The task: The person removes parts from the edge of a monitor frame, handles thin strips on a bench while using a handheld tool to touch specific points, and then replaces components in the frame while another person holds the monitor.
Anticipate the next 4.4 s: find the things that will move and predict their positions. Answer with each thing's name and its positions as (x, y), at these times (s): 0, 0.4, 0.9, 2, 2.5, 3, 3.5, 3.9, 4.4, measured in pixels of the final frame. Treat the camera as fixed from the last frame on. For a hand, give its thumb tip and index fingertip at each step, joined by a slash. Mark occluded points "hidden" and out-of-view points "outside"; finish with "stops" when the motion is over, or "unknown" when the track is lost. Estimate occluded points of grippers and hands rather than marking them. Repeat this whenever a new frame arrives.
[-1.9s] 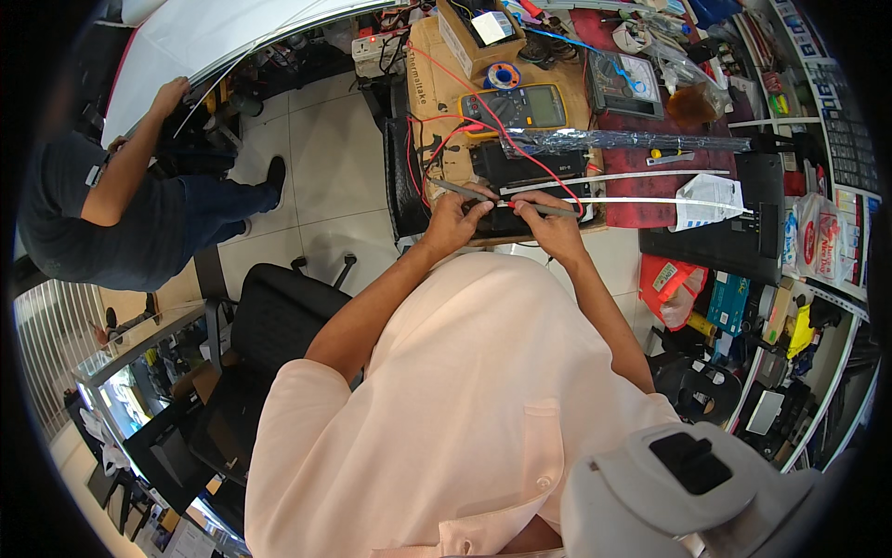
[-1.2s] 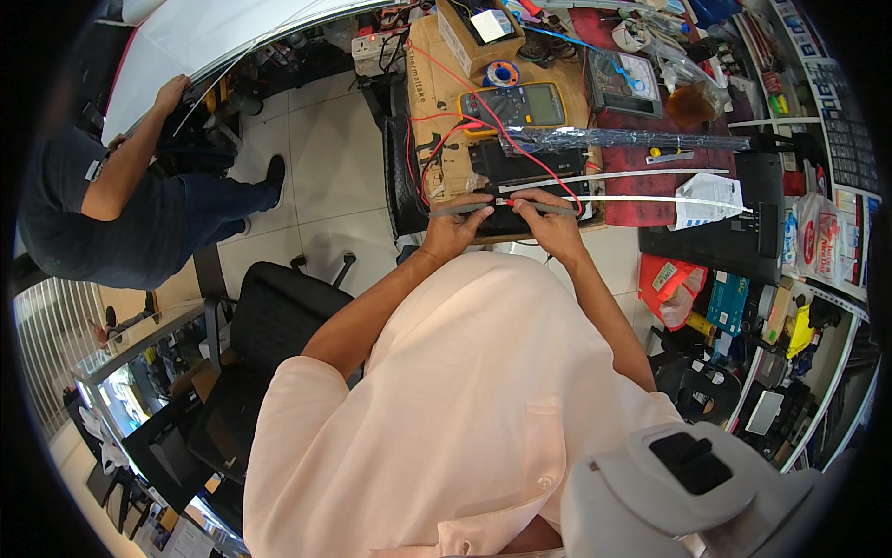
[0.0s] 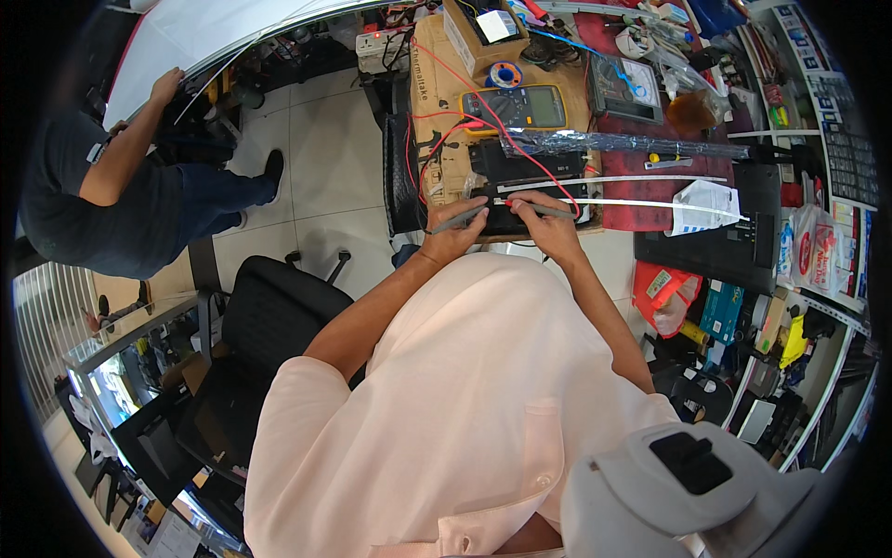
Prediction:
grey test probe with red tip and lead: (544, 209) (543, 210) (540, 209) (538, 209) (570, 183) (548, 186) (551, 180) (553, 169) (551, 187)
grey test probe with black tip and lead: (461, 218) (461, 219) (462, 218) (463, 217) (448, 189) (459, 177) (476, 177) (482, 166) (482, 169)
left hand: (485, 213)/(484, 201) (486, 213)/(485, 200) (487, 213)/(486, 201) (486, 211)/(485, 201) (474, 193)/(479, 191) (483, 191)/(486, 183) (496, 192)/(497, 192) stops
right hand: (516, 206)/(511, 199) (517, 205)/(510, 200) (515, 205)/(510, 199) (513, 204)/(509, 199) (543, 180)/(536, 182) (550, 191)/(541, 180) (546, 188)/(542, 179) (537, 167)/(539, 183) (528, 171)/(521, 184)

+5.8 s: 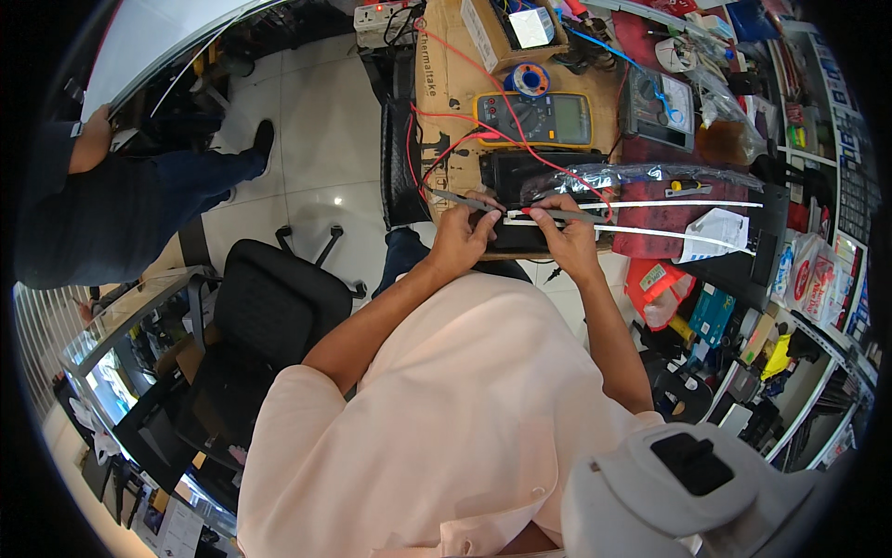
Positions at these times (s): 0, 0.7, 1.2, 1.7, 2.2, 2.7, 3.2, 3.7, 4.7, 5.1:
grey test probe with red tip and lead: (566, 215) (567, 218) (563, 218) (560, 209) (565, 208) (560, 208) (561, 208) (565, 204) (449, 231) (406, 207)
grey test probe with black tip and lead: (470, 202) (473, 208) (472, 212) (472, 210) (472, 208) (470, 210) (469, 207) (456, 190) (460, 207) (551, 205)
left hand: (496, 216)/(496, 208) (498, 220)/(500, 212) (496, 221)/(496, 212) (497, 220)/(495, 213) (497, 219)/(495, 212) (497, 218)/(494, 211) (496, 217)/(493, 212) (480, 208)/(481, 203) (453, 213)/(470, 235) (404, 184)/(442, 207)
right hand: (533, 211)/(540, 210) (537, 212)/(540, 213) (532, 214)/(536, 212) (529, 209)/(535, 210) (532, 207)/(538, 209) (528, 208)/(535, 210) (527, 208)/(535, 209) (535, 204)/(540, 209) (460, 227)/(461, 218) (547, 223)/(555, 216)

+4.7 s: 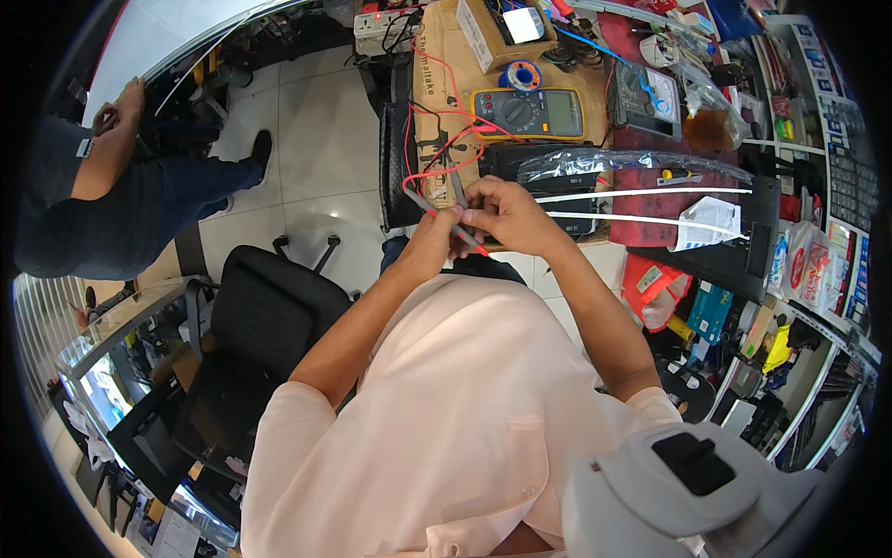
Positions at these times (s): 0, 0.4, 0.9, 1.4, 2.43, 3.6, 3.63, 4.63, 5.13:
grey test probe with red tip and lead: (449, 223) (407, 199) (450, 189) (462, 193) (471, 196) stops
grey test probe with black tip and lead: (460, 198) (548, 195) (564, 186) (560, 196) stops
left hand: (453, 205)/(470, 227) (405, 177)/(442, 199) (491, 203)/(487, 202) (494, 204)/(490, 199) stops
right hand: (460, 217)/(460, 210) (545, 213)/(552, 206) (543, 187)/(538, 187) (533, 202)/(536, 198) stops

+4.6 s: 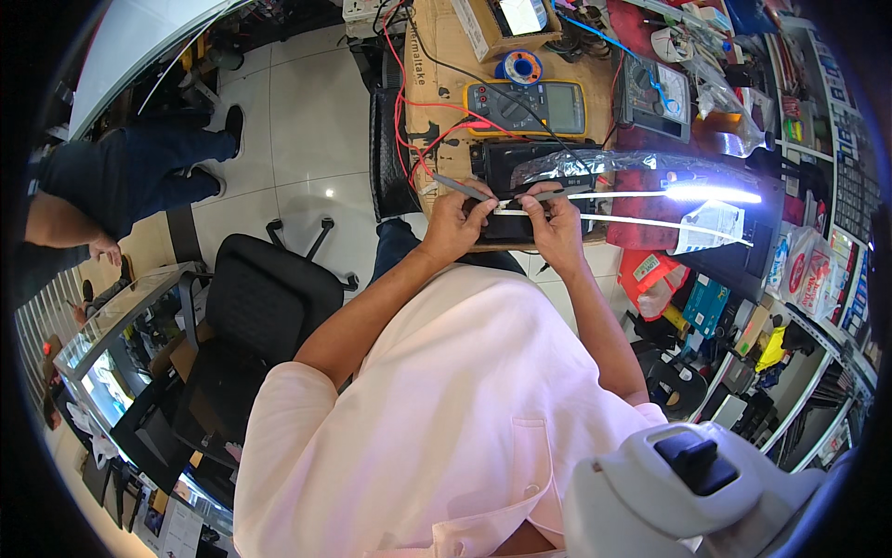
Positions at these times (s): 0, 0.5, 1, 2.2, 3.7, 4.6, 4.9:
grey test probe with red tip and lead: (464, 190) (463, 184) (467, 185) (466, 184) (453, 188) (479, 192) (606, 118)
grey test probe with black tip and lead: (552, 194) (556, 193) (556, 192) (554, 192) (559, 195) (481, 191) (610, 117)
left hand: (494, 204)/(491, 200) (493, 201)/(489, 196) (494, 201)/(491, 198) (496, 201)/(493, 197) (483, 208)/(481, 200) (478, 246)/(482, 226) (409, 230)/(405, 211)
right hand: (524, 199)/(527, 196) (527, 197)/(529, 194) (525, 197)/(529, 194) (524, 196)/(529, 193) (533, 200)/(534, 200) (467, 199)/(483, 192) (604, 132)/(606, 116)

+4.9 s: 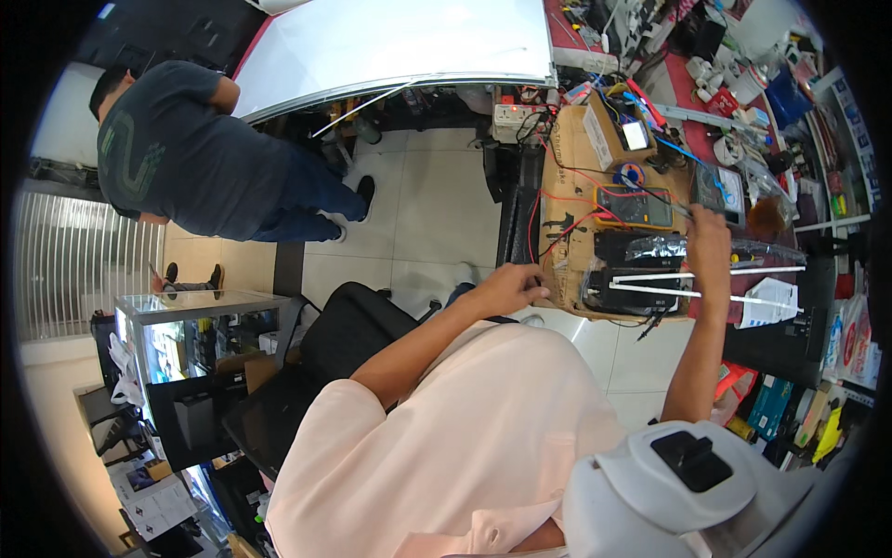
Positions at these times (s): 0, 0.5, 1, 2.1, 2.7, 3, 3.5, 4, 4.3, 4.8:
thin white LED strip: (400, 88) (400, 88) (398, 97) (470, 64) (475, 60) (480, 64) (487, 66) (465, 84) (427, 89) (403, 67)
left hand: (546, 293)/(543, 280) (432, 129)/(423, 121) (410, 116)/(401, 113) (399, 96)/(410, 93) (408, 91)/(412, 93) (426, 91)/(429, 93) (431, 95)/(434, 95) (435, 96)/(437, 99) (429, 80)/(428, 87) (397, 57)/(394, 63)
right hand: (689, 223)/(690, 212) (681, 217)/(689, 198) (532, 135)/(539, 124) (573, 110)/(571, 107) (550, 105)/(551, 100) (561, 111)/(561, 105) (566, 111)/(566, 105) (582, 121)/(579, 116) (585, 111)/(584, 108) (580, 77)/(579, 76)

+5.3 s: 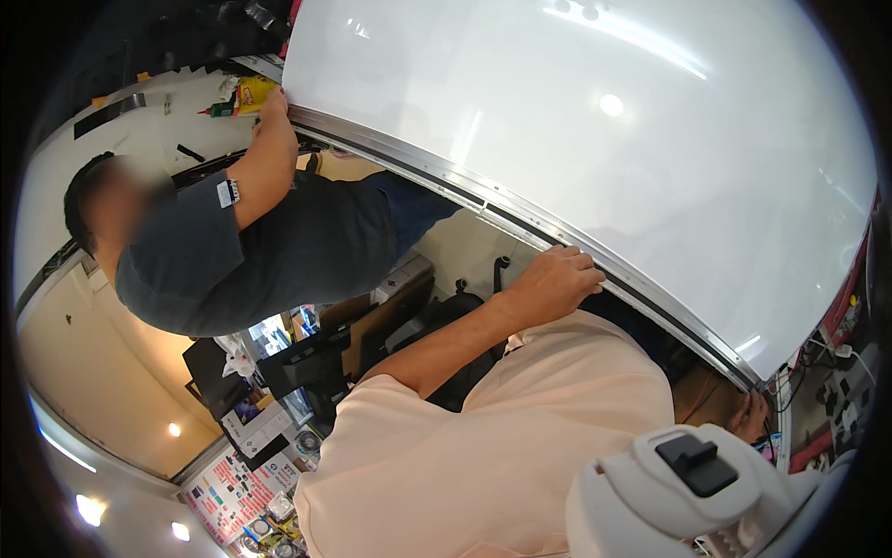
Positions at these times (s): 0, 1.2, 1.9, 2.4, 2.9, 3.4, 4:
thin white LED strip: (641, 301) (637, 319) (627, 319) (617, 296) (609, 288) stops
left hand: (597, 291)/(599, 282) (554, 270)/(555, 255) (486, 240)/(463, 216) (470, 219)/(475, 219) stops
right hand: (750, 399)/(755, 390) (703, 391)/(714, 372) (678, 353)/(671, 336) (685, 340)/(678, 320) (675, 333)/(665, 313) (672, 333)/(661, 312) (671, 333)/(659, 308)

